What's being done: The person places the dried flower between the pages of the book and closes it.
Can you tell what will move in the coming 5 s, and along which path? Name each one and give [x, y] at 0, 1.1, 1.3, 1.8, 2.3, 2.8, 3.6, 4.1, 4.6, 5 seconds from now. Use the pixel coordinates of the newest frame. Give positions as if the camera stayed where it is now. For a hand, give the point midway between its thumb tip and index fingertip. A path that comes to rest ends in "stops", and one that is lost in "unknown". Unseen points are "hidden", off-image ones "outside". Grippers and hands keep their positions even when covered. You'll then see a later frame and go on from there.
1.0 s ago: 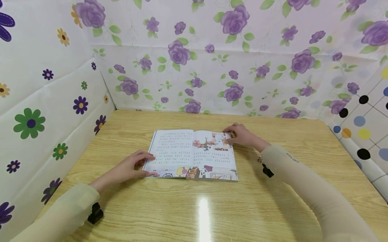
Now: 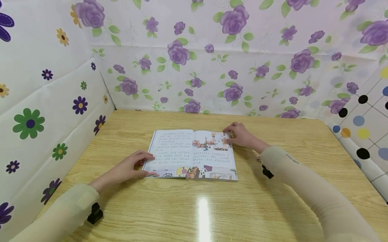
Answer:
right hand: [221, 136] [220, 137] [220, 136] [221, 136] [224, 131] [225, 124] [208, 116] [188, 112] [169, 115] [159, 122]

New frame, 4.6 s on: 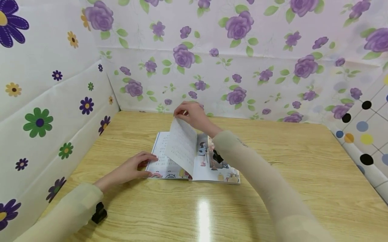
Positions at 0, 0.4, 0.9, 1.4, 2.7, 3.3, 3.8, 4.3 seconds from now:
right hand: [173, 116] [163, 123] [159, 133] [162, 136] [164, 141] [165, 140] [194, 120] [234, 124]

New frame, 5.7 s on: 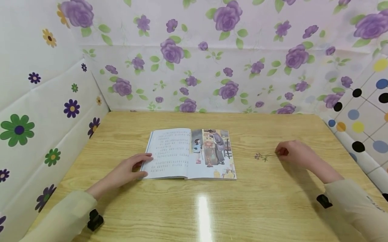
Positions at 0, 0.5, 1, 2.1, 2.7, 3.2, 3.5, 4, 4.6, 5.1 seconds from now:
dried flower sprig: [263, 157] [262, 156] [259, 149] [203, 138] [201, 141] [200, 145] [199, 148] stops
right hand: [273, 155] [273, 155] [270, 147] [213, 134] [210, 136] [207, 141] [205, 141] [205, 142] [214, 143] [226, 147]

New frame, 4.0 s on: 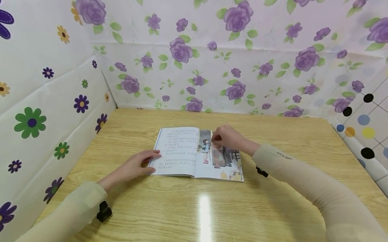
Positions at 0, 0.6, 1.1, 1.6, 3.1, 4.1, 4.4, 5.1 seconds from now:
illustrated children's book: [197, 154] [197, 154] [197, 154] [197, 154] [196, 152] [198, 150] [200, 149] [213, 151]
left hand: [157, 162] [158, 161] [159, 162] [157, 158] [155, 148] [174, 118] [183, 114] [213, 114]
right hand: [210, 142] [219, 143] [231, 148] [236, 152] stops

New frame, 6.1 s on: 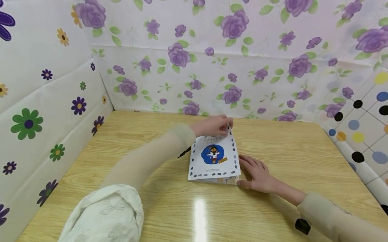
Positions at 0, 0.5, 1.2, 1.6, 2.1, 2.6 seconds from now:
left hand: [227, 131] [228, 137] [228, 142] [228, 143] [228, 142] [225, 140]

